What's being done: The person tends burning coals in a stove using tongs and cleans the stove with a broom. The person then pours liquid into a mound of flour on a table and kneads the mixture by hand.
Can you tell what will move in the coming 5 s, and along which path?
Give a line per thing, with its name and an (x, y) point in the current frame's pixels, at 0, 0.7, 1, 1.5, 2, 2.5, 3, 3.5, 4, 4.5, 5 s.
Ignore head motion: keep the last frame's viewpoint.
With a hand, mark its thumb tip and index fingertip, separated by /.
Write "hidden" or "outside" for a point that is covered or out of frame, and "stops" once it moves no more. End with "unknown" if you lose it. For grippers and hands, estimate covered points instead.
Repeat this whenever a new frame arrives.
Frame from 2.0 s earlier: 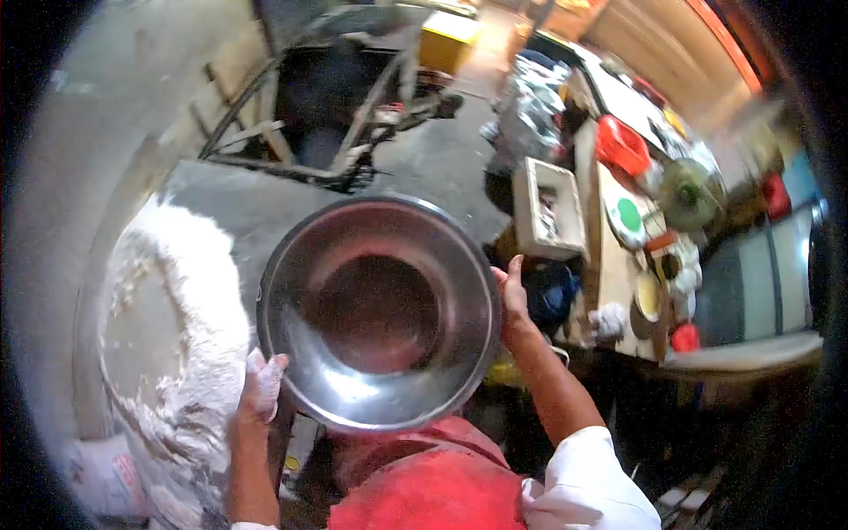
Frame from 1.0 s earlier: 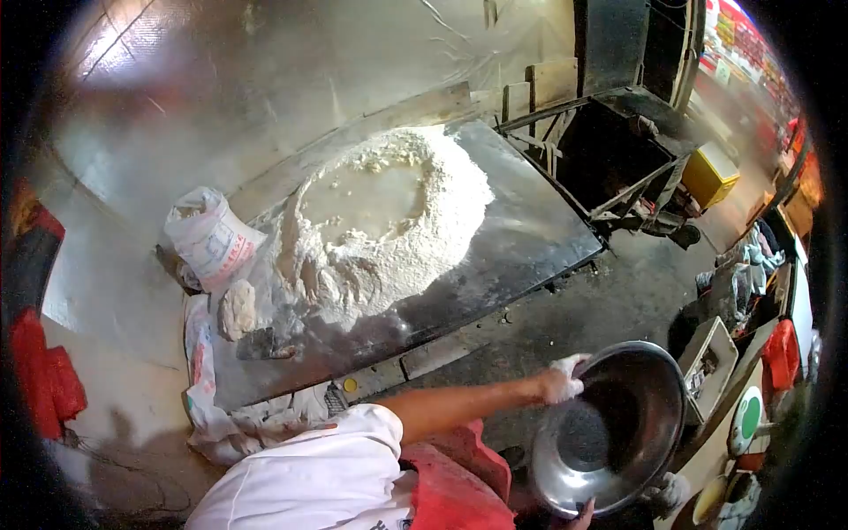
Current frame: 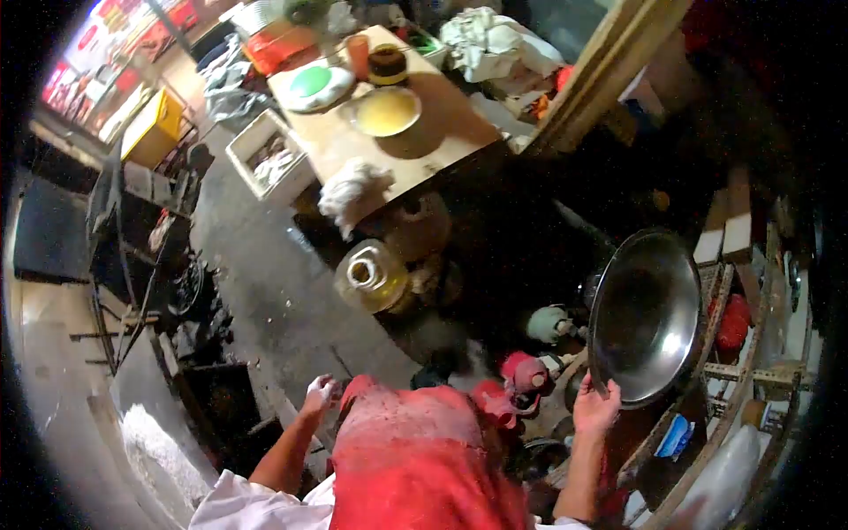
large steel basin: (645, 318) (661, 232) (673, 168) (712, 112) (714, 117) hidden hidden hidden hidden hidden hidden
left hand: (332, 381)/(331, 376) (467, 227)/(464, 225) (502, 165)/(497, 164) (531, 164)/(524, 169) (559, 159)/(553, 165) (540, 231)/(530, 234) (556, 336)/(552, 337) (566, 351)/(563, 348) (534, 366)/(537, 361) (541, 326)/(541, 324) (538, 320)/(533, 319)
right hand: (614, 378)/(609, 369) (649, 279)/(643, 271) (674, 203)/(668, 198) (720, 134)/(714, 131) (718, 141)/(711, 138) (613, 154)/(615, 160) (566, 158)/(564, 160) (514, 189)/(508, 189) (445, 117)/(440, 112) (419, 96)/(416, 95) (391, 61)/(392, 44)

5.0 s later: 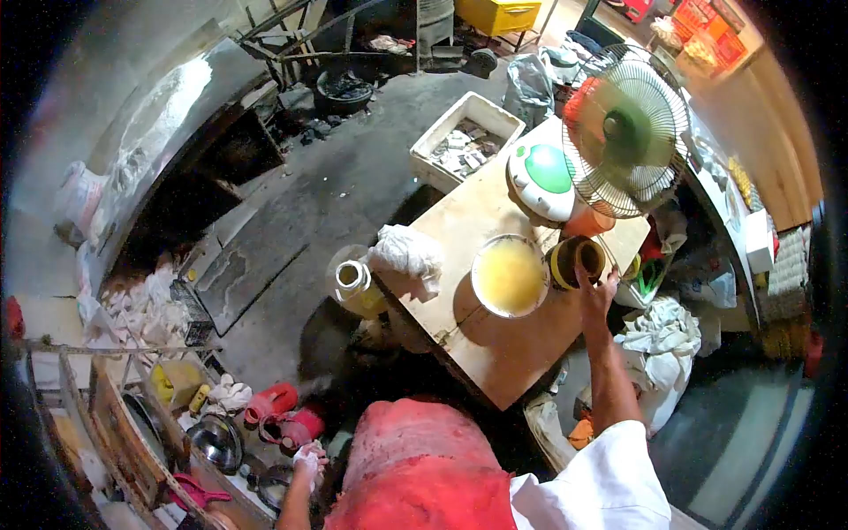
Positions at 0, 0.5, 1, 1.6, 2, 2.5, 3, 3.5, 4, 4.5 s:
white bowl of yellow liquid: (510, 276) (508, 274) (504, 264) (495, 242) (490, 230) (488, 226) (485, 226) (485, 226) (485, 226) hidden
left hand: (313, 449)/(316, 444) (310, 450)/(315, 447) (307, 446)/(310, 446) (305, 450)/(310, 454) (304, 453)/(310, 456) (301, 451)/(308, 450) (252, 420)/(259, 419) (208, 388)/(211, 386) (189, 328)/(193, 327) (132, 193)/(140, 194)
right hand: (578, 271)/(608, 265) (522, 307)/(522, 297) (513, 302)/(518, 290) (507, 279)/(517, 266) (501, 266)/(508, 253) (490, 268)/(490, 264) (379, 259)/(398, 225) (290, 325)/(299, 309) (264, 259)/(277, 260) (214, 142)/(223, 143)

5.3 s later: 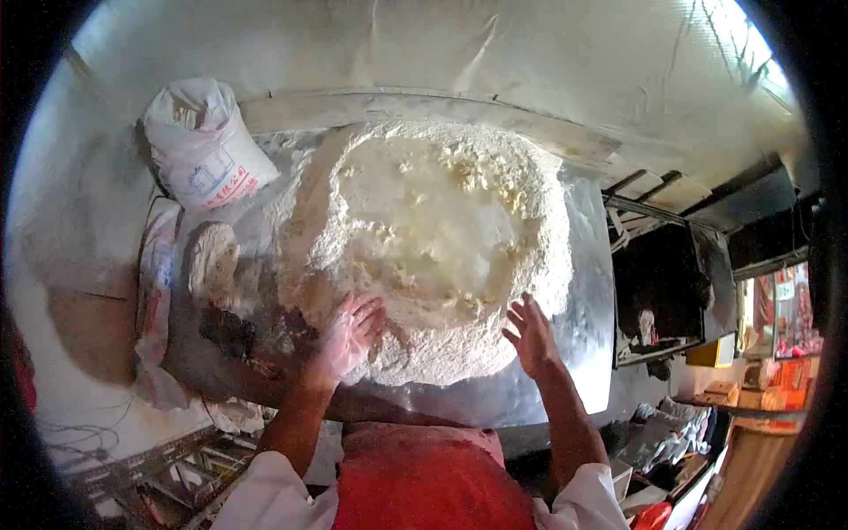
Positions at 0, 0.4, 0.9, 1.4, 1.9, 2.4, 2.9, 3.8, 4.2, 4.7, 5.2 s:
mound of white flour: (427, 249) (435, 242) (434, 238) (432, 238) (421, 232) (426, 242) (429, 236) (424, 232) (422, 229) (417, 225) (411, 226)
left hand: (347, 296)/(371, 296) (380, 269)/(380, 275) (391, 271)/(392, 270) (421, 276)/(425, 272) (438, 260)/(415, 250) (416, 285)/(400, 269) (432, 277)/(409, 261) (457, 272)/(431, 260) (460, 267)/(436, 256) (459, 272)/(436, 251) (448, 284)/(435, 263)
right hand: (532, 300)/(525, 296) (502, 223)/(507, 236) (485, 228)/(496, 244) (497, 248)/(485, 272) (497, 261)/(485, 272) (498, 245)/(505, 259) (483, 225)/(484, 232) (478, 189)/(486, 200) (472, 174)/(482, 185) (445, 175)/(467, 183) (435, 191)/(453, 190)

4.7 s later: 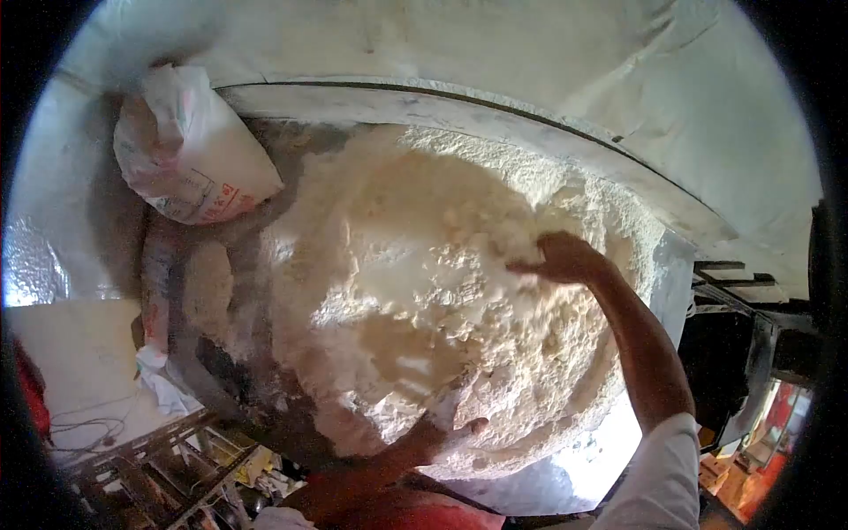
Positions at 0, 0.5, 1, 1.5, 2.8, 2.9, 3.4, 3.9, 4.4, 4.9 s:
mound of white flour: (457, 298) (444, 297) (434, 297) (414, 292) (398, 331) (403, 333) (400, 348) (414, 348) (441, 346) (439, 354)
left hand: (486, 422)/(468, 372) (468, 432)/(462, 388) (443, 438)/(438, 395) (405, 435)/(397, 397) (345, 452)/(347, 434) (345, 461)/(341, 438) (332, 467)/(333, 445) (348, 474)/(348, 455) (380, 472)/(375, 454) (352, 425)/(343, 398)
right hand: (512, 261)/(541, 265) (491, 283)/(518, 270) (483, 276)/(498, 246) (449, 219)/(461, 184) (380, 352)/(373, 322) (350, 368)/(346, 336) (377, 411)/(367, 383) (420, 435)/(412, 417) (471, 445)/(460, 421) (549, 405)/(558, 382)

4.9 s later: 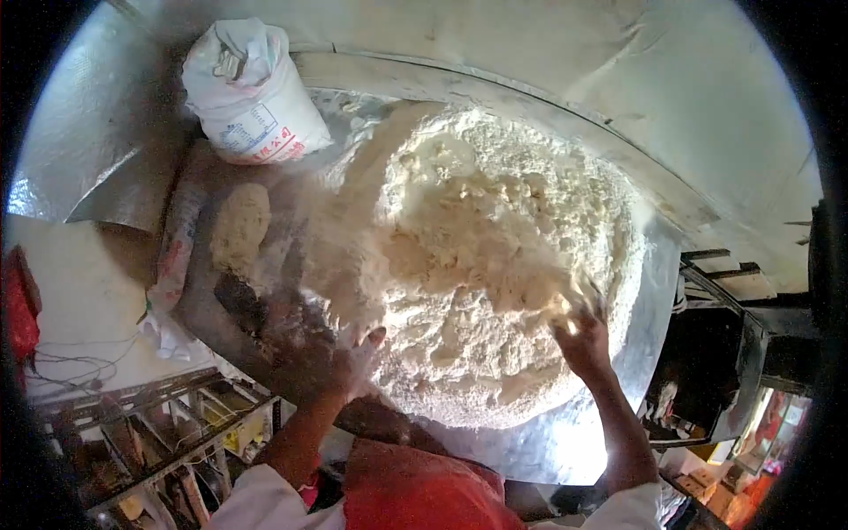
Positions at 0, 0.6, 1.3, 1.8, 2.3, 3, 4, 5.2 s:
mound of white flour: (470, 262) (492, 248) (499, 252) (498, 258) (497, 268) (490, 250) (493, 240) (514, 225)
left hand: (385, 329)/(374, 314) (477, 228)/(470, 215) (378, 260)/(372, 256) (426, 276)/(419, 269) (439, 303)/(435, 304) (351, 195)/(344, 198) (443, 158)/(438, 157) (493, 211)/(502, 205)
right hand: (561, 320)/(568, 296) (593, 293)/(584, 284) (603, 335)/(593, 319) (567, 342)/(558, 329) (542, 362)/(555, 338) (637, 288)/(631, 279) (583, 227)/(576, 228) (548, 257)/(542, 239)

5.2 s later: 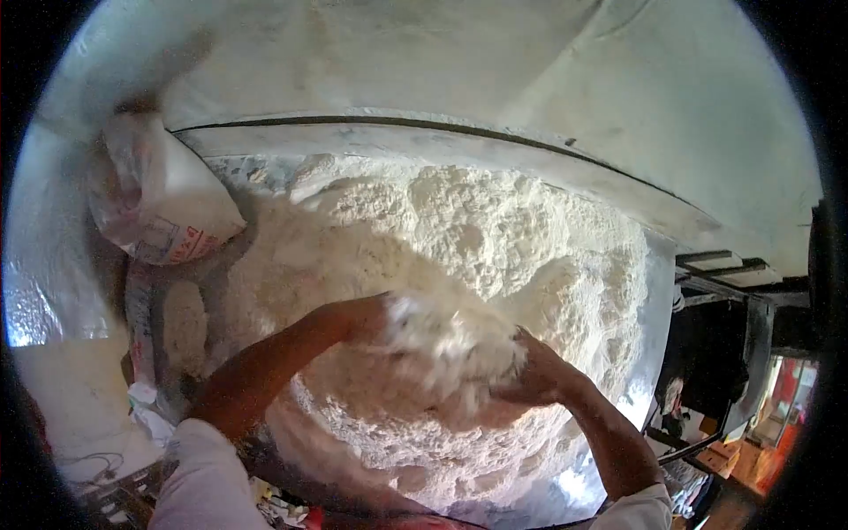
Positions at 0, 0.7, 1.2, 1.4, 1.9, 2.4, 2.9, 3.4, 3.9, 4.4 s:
mound of white flour: (444, 325) (448, 330) (464, 309) (454, 310) (429, 309) (395, 340) (422, 369) (417, 360) (421, 329) (419, 362)
left hand: (416, 306)/(431, 288) (345, 281)/(350, 261) (261, 211)/(252, 204) (278, 196)/(268, 190) (355, 184)/(354, 172) (345, 310)/(357, 282) (310, 396)/(301, 358) (400, 366)/(399, 329) (327, 321)/(320, 296) (384, 376)/(392, 346)
right hand: (486, 373)/(481, 339) (540, 339)/(541, 316) (666, 260)/(673, 254) (642, 269)/(648, 257) (508, 232)/(511, 211) (402, 334)/(411, 305) (572, 394)/(574, 382) (462, 378)/(462, 362) (555, 329)/(554, 322) (465, 411)/(475, 380)

